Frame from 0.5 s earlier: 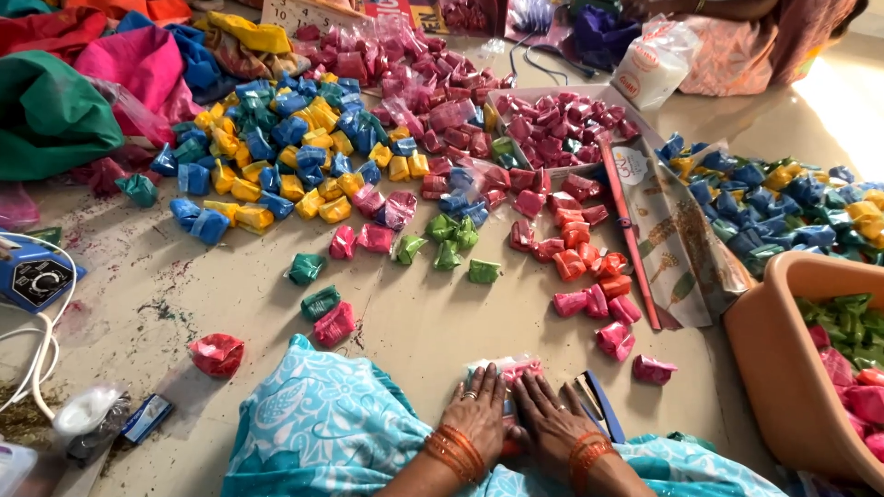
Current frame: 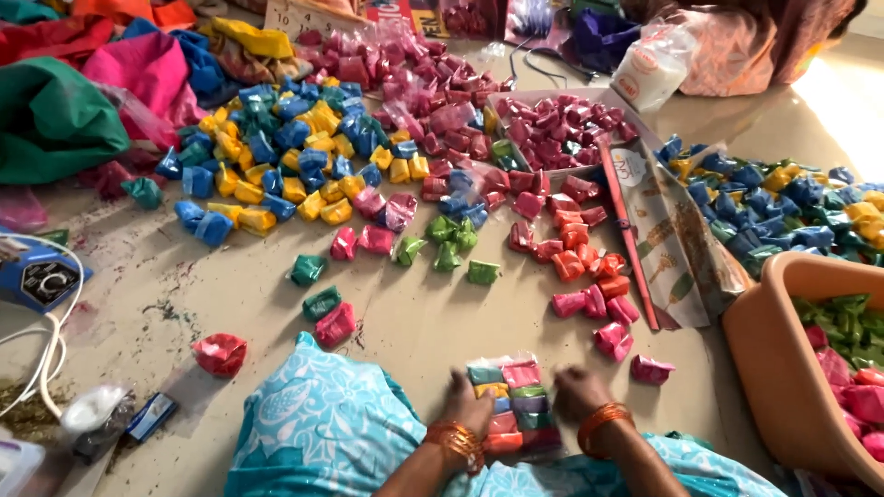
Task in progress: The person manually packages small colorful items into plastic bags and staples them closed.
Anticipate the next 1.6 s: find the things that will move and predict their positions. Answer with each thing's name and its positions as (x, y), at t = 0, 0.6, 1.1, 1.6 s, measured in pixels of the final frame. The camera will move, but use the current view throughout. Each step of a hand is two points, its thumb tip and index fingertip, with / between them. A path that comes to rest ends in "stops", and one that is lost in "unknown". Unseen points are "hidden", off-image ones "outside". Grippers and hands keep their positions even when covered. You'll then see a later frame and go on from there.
clear bag of multicolored packets: (512, 406) (494, 370) (494, 383) (517, 406)
left hand: (491, 383)/(454, 356) (438, 333)/(510, 339) (444, 347)/(493, 346) (479, 357)/(515, 366)
right hand: (556, 364)/(551, 381) (585, 339)/(556, 324) (590, 344)/(570, 317) (564, 362)/(559, 337)

